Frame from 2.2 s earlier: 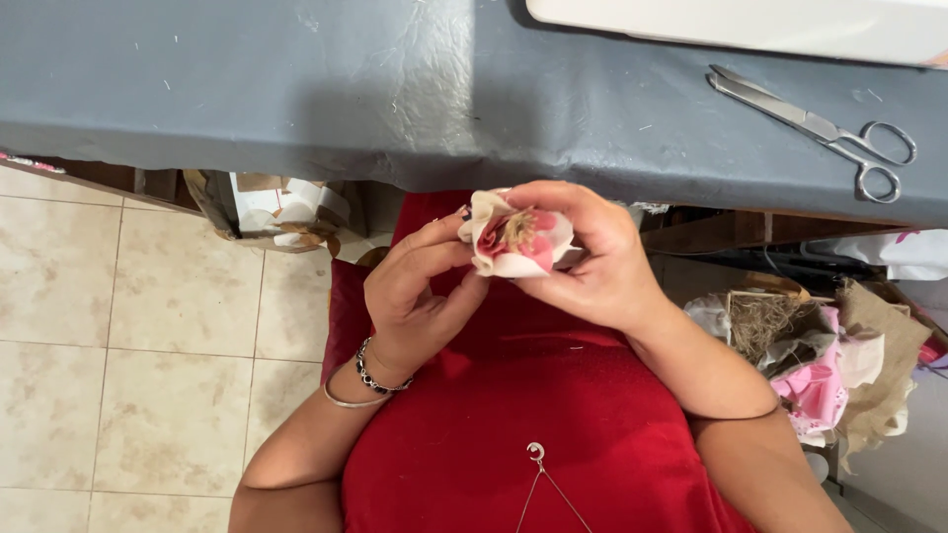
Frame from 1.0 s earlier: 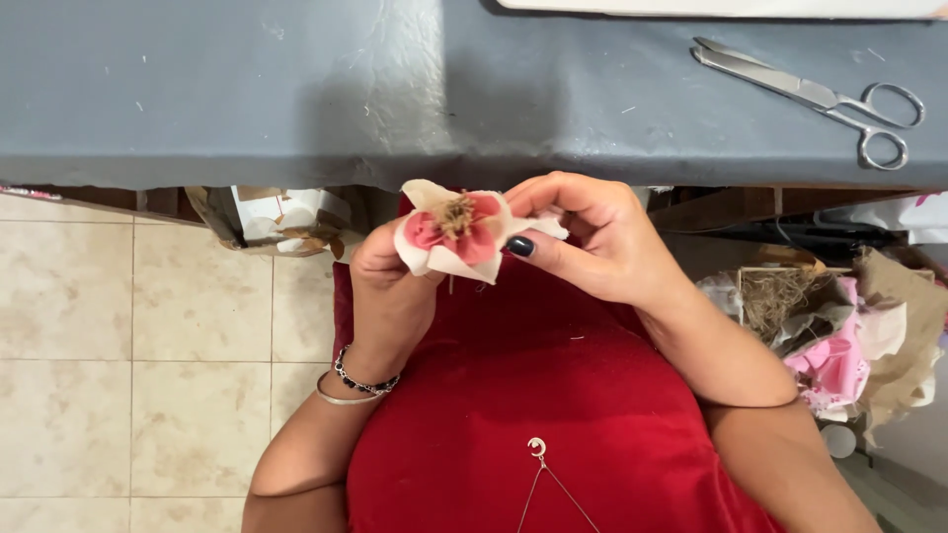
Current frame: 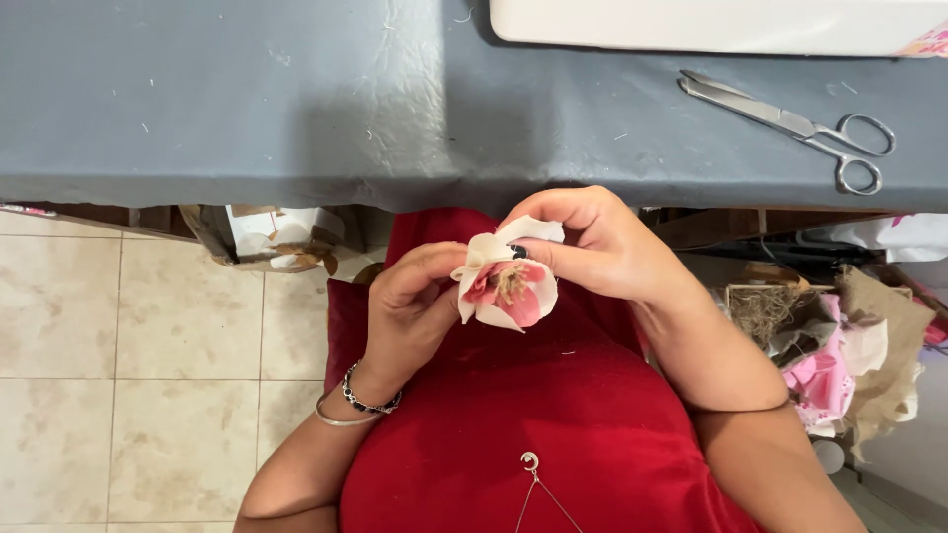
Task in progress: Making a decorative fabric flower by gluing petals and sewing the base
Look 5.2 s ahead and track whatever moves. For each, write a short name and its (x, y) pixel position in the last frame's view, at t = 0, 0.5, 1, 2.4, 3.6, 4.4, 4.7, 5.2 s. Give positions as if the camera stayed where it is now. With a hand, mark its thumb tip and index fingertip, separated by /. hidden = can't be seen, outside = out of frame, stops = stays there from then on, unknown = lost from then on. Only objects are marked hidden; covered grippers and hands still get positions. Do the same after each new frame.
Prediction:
cream and pink fabric flower on a stick: (505, 280) (506, 271) (460, 231) (468, 223) (470, 209) (499, 253) (501, 256) (497, 244)
left hand: (479, 290)/(473, 261) (479, 283)/(470, 236) (455, 263)/(447, 232) (463, 259)/(447, 234) (460, 245)/(449, 233) (487, 274)/(466, 253) (492, 278)/(471, 257) (488, 273)/(463, 255)
right hand: (514, 254)/(506, 252) (576, 250)/(500, 251) (546, 213)/(493, 206) (496, 248)/(508, 229) (495, 265)/(499, 233) (513, 244)/(514, 235) (520, 247)/(516, 240) (488, 317)/(499, 212)

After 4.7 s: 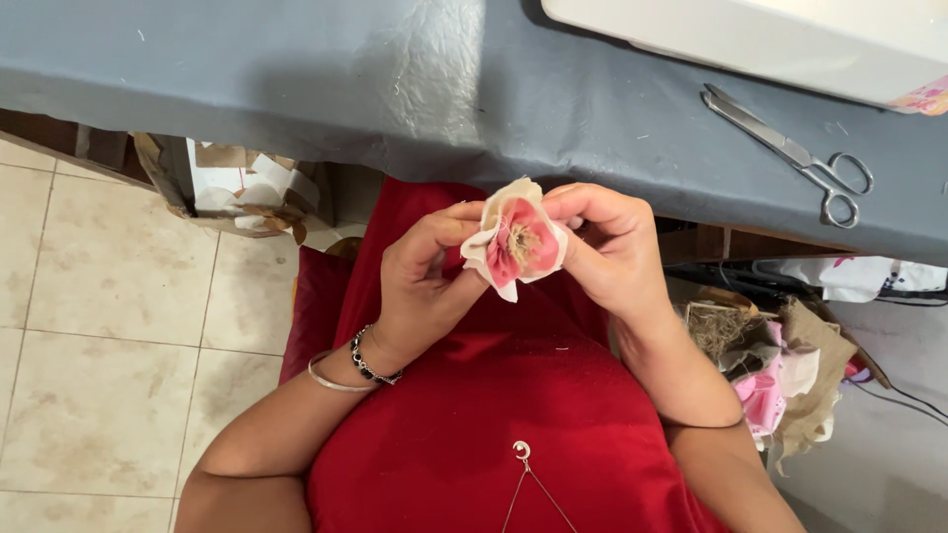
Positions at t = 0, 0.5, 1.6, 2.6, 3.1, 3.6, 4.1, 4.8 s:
cream and pink fabric flower on a stick: (515, 238) (516, 225) (509, 269) (491, 201) (510, 219) (513, 224) (515, 224) (508, 216)
left hand: (503, 260)/(486, 236) (501, 254)/(478, 233) (524, 274)/(491, 178) (515, 215)/(528, 193) (547, 299)/(548, 198) (558, 301)/(540, 236) (564, 303)/(545, 223) (567, 278)/(538, 226)
right hand: (537, 232)/(532, 225) (500, 297)/(524, 192) (509, 267)/(508, 231) (529, 237)/(524, 243) (511, 259)/(551, 218) (549, 255)/(546, 241) (584, 253)/(572, 238) (588, 241)/(551, 240)

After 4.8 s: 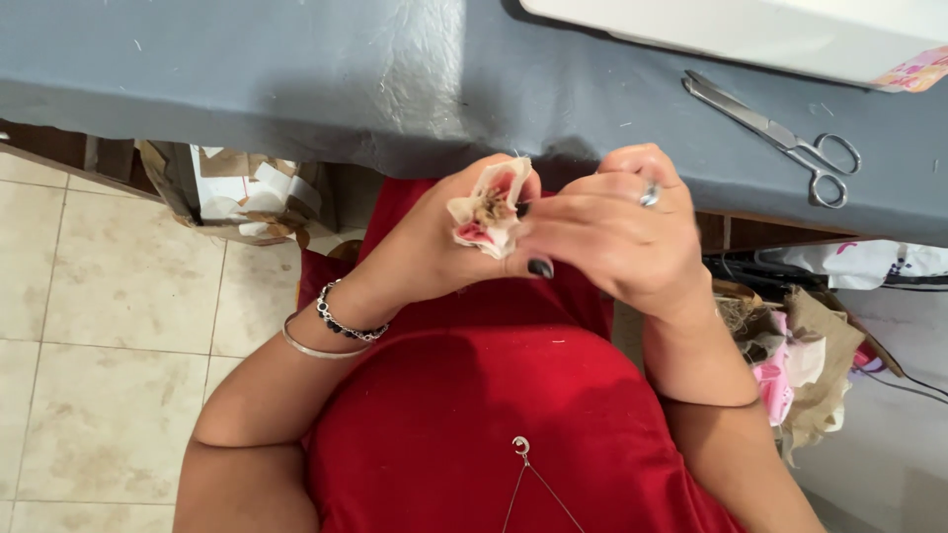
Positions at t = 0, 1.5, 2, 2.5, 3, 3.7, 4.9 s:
cream and pink fabric flower on a stick: (490, 207) (448, 155) (454, 168) (512, 255) (518, 261) (500, 212) (499, 195)
left hand: (551, 266)/(522, 216) (488, 126)/(533, 180) (503, 169)/(541, 191) (590, 285)/(552, 235) (561, 266)/(563, 223) (509, 266)/(501, 249) (495, 245)/(499, 230)
right hand: (566, 227)/(533, 229) (500, 215)/(500, 206) (494, 226)/(504, 221) (543, 259)/(532, 256) (514, 272)/(537, 272) (512, 247)/(521, 245) (525, 242)/(532, 239)

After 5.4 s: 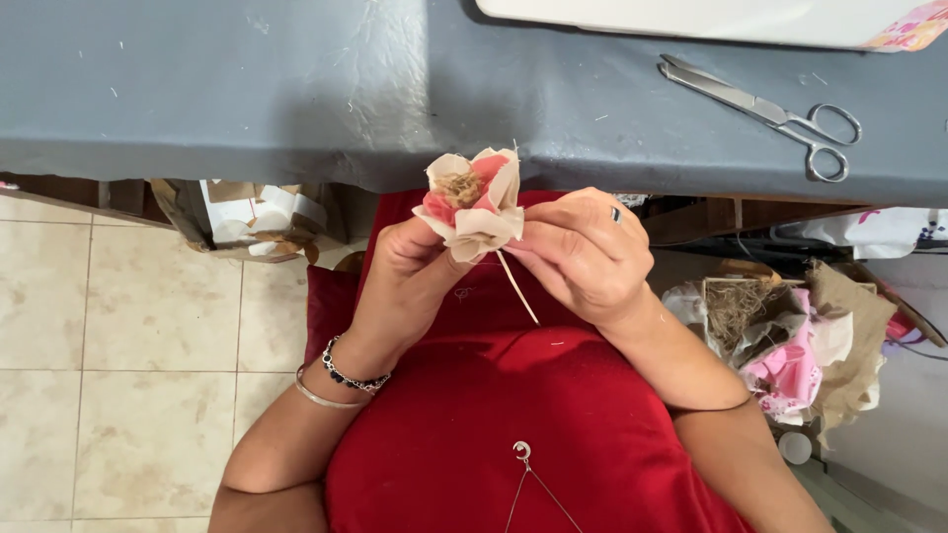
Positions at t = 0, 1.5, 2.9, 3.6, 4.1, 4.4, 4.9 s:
cream and pink fabric flower on a stick: (471, 201) (480, 210) (500, 215) (488, 183) (509, 200) (541, 269) (479, 293)
left hand: (478, 251)/(484, 231) (483, 258)/(489, 246) (490, 254)/(488, 232) (494, 240)/(505, 223) (511, 247)/(507, 229) (520, 273)/(501, 251) (459, 269)/(454, 255)
right hand: (506, 242)/(509, 236) (513, 251)/(523, 240) (524, 238)/(543, 223) (510, 224)/(532, 226) (533, 237)/(539, 230) (550, 292)/(552, 261) (533, 255)/(528, 257)

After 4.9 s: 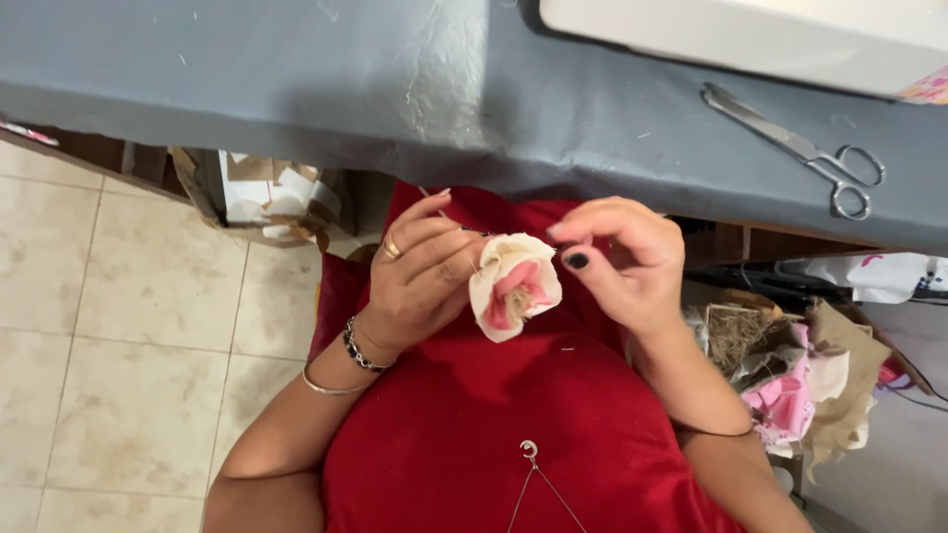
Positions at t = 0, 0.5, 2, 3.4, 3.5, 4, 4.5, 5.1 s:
cream and pink fabric flower on a stick: (512, 287) (491, 274) (477, 256) (507, 225) (507, 228) (520, 313) stops
left hand: (495, 261)/(491, 247) (480, 267)/(478, 246) (476, 271)/(483, 274) (497, 263)/(501, 259) (501, 262)/(505, 261) (504, 304)/(510, 290) (483, 282)/(502, 274) (489, 297)/(509, 286)
right hand: (572, 254)/(563, 256) (533, 272)/(537, 271) (521, 273)/(528, 260) (526, 248)/(545, 251) (524, 252)/(541, 251) (553, 276)/(561, 266) (566, 275)/(540, 261) (533, 274)/(512, 266)

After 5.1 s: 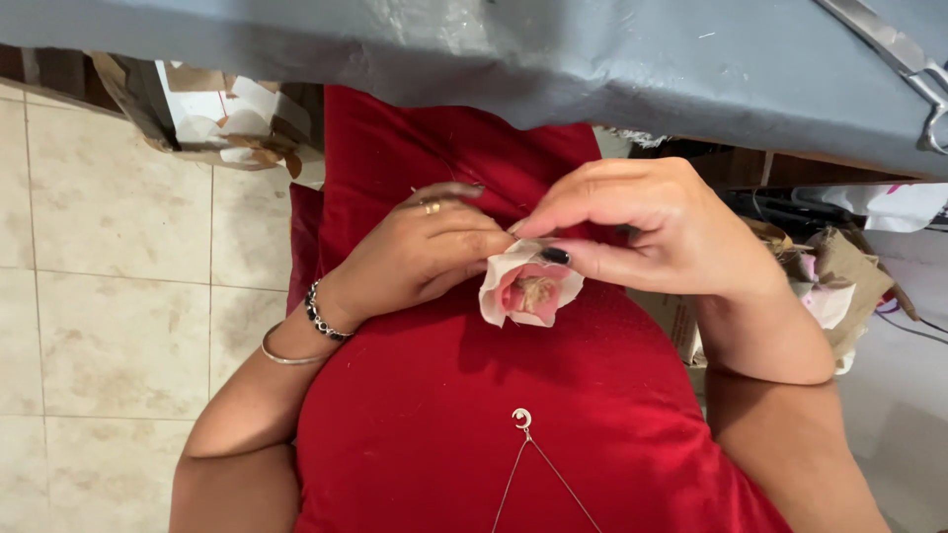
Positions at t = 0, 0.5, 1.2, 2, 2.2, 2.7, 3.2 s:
cream and pink fabric flower on a stick: (529, 286) (539, 291) (521, 187) (513, 159) (505, 152) (506, 147) (500, 181)
left hand: (489, 259)/(513, 247) (500, 271)/(508, 265) (480, 211)/(478, 200) (480, 195)/(475, 179) (482, 196)/(482, 179) (481, 188)/(482, 176) (470, 200)/(475, 179)
right hand: (549, 245)/(523, 234) (533, 248)/(517, 241) (523, 267)/(551, 240) (514, 241)/(523, 227) (524, 225)/(538, 209) (510, 210)/(542, 196) (530, 229)/(560, 207)

